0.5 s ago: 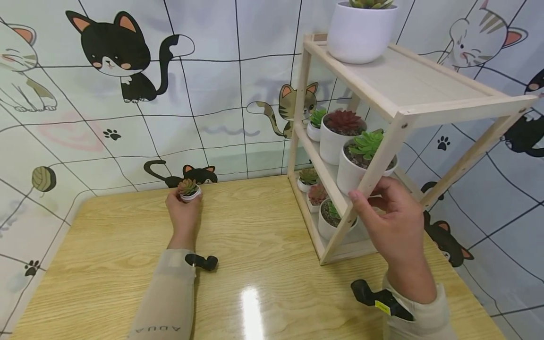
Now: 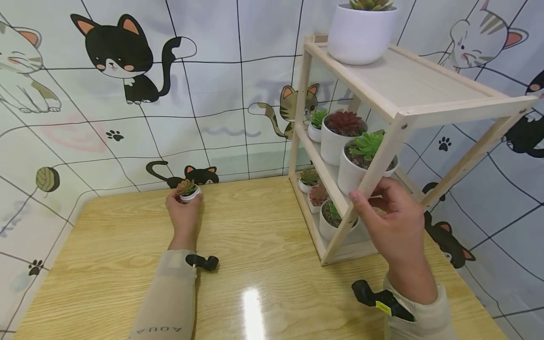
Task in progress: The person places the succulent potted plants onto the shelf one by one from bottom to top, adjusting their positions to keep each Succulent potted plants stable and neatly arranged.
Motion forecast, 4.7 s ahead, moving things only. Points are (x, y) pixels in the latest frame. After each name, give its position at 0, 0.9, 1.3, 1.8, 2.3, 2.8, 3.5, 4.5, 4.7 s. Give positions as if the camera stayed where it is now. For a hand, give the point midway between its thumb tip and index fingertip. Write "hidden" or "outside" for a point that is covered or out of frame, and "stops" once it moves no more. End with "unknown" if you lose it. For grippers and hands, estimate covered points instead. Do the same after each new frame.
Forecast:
small succulent in ribbed white pot: (189, 192) (188, 189) (192, 184) (196, 178) (206, 173) (220, 173) (251, 172) (296, 115) (309, 101)
left hand: (193, 192) (194, 190) (197, 184) (202, 178) (213, 174) (226, 175) (258, 174) (304, 116) (315, 102)

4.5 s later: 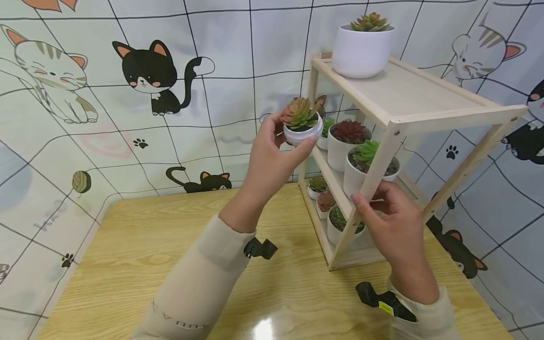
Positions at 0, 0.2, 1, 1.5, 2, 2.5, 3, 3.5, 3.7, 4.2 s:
small succulent in ribbed white pot: (302, 124) (313, 111) (350, 77) (364, 72) (378, 71) (383, 70) (387, 72) stops
left hand: (308, 124) (318, 112) (350, 81) (365, 75) (378, 73) (380, 76) (378, 74) (375, 76) (372, 81) (338, 114)

